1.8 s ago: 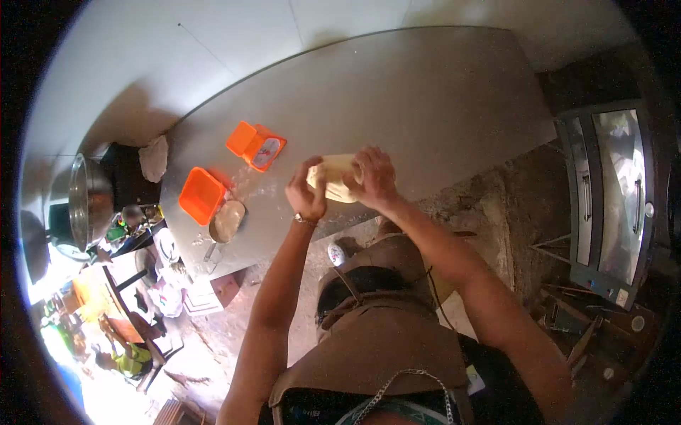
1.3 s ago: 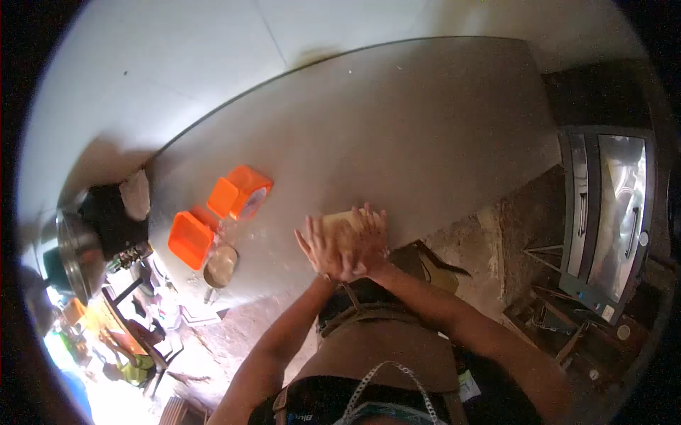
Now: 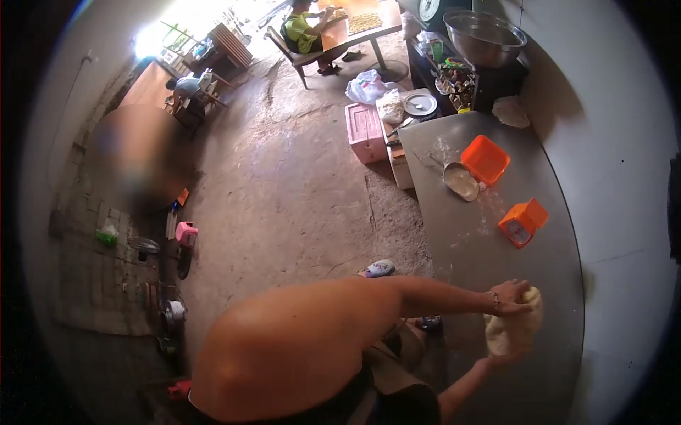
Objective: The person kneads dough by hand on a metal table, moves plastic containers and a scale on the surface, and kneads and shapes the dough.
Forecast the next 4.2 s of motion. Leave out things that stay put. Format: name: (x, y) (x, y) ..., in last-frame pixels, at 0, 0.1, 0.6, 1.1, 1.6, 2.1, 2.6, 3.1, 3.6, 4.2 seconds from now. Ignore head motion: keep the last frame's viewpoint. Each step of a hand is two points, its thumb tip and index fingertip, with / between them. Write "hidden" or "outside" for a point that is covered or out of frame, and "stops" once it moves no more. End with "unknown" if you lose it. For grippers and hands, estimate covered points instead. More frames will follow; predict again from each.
pale yellow dough: (513, 326) (528, 333) (496, 314) (502, 322) (519, 315) (488, 329) (498, 324) (522, 327) (488, 334) (477, 286)
left hand: (528, 312)/(525, 292) (544, 324)/(544, 303) (491, 341)/(509, 325) (511, 324)/(530, 310) (558, 304)/(565, 285) (483, 333)/(497, 322) (496, 335)/(515, 321) (557, 320)/(567, 299) (471, 343)/(498, 325) (454, 311)/(483, 304)
right hand: (498, 323)/(512, 327) (499, 322)/(514, 325) (500, 328)/(502, 327) (517, 305)/(527, 310) (559, 297)/(563, 303) (491, 319)/(493, 326) (504, 320)/(516, 324) (552, 312)/(562, 319) (481, 340)/(500, 349) (459, 288)/(485, 299)

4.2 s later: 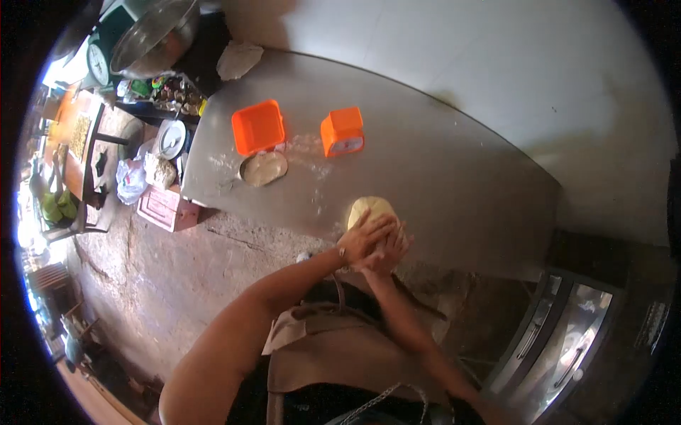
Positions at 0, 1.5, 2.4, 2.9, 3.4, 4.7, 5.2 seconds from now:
pale yellow dough: (372, 218) (428, 248) (451, 200) (435, 224) (440, 209) (397, 143) (397, 143)
orange kitchen scale: (343, 132) (343, 132) (343, 132) (343, 132) (343, 93) (335, 62) (293, 69)
orange square plastic tray: (259, 127) (259, 127) (259, 127) (259, 127) (259, 127) (232, 114) (236, 66)
left hand: (385, 255)/(394, 222) (391, 228)/(392, 208) (461, 175)/(453, 152) (366, 188)/(346, 170) (350, 108)/(324, 99) (228, 121)/(216, 98) (220, 78)/(235, 52)
right hand: (364, 234)/(390, 216) (395, 238)/(411, 228) (454, 180)/(459, 177) (443, 216)/(453, 212) (448, 209)/(452, 207) (326, 72)/(343, 52) (287, 80)/(298, 56)

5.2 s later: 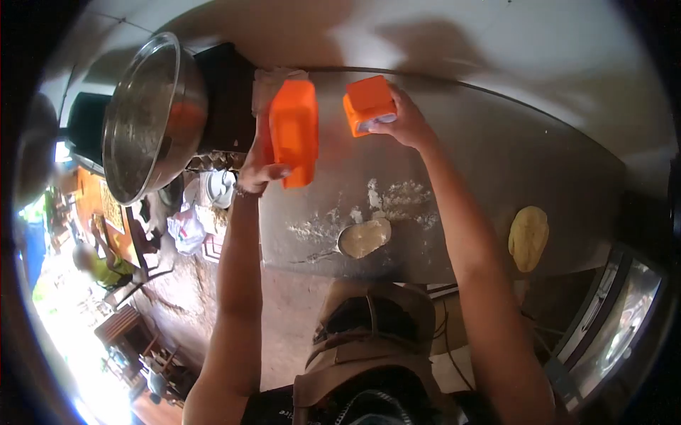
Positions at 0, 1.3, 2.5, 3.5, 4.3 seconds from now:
pale yellow dough: (529, 238) (529, 238) (537, 255) (526, 237) (526, 237)
orange kitchen scale: (369, 105) (359, 102) (352, 98) stops
orange square plastic tray: (295, 132) (343, 63) stops
metal flour scoop: (363, 239) (363, 239) (363, 239) (440, 111) (451, 94)
left hand: (288, 172)/(283, 109) (376, 201)/(419, 124) (328, 256)/(324, 229) (419, 123)/(415, 114) (499, 178)/(494, 161)
right hand: (369, 126)/(372, 87) (363, 117)/(380, 95) (524, 284)/(533, 276) (555, 260)/(558, 257) (548, 254)/(542, 252)

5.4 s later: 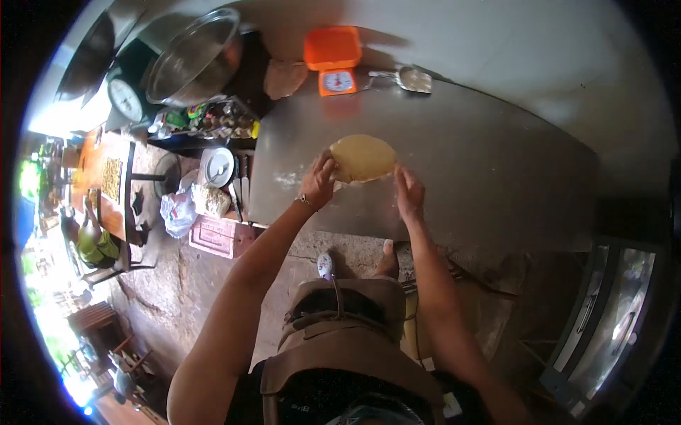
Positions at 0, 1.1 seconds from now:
pale yellow dough: (361, 158) (369, 137)
left hand: (338, 177)/(338, 166) (371, 112)/(366, 107)
right hand: (400, 173)/(401, 175) (376, 108)/(379, 115)

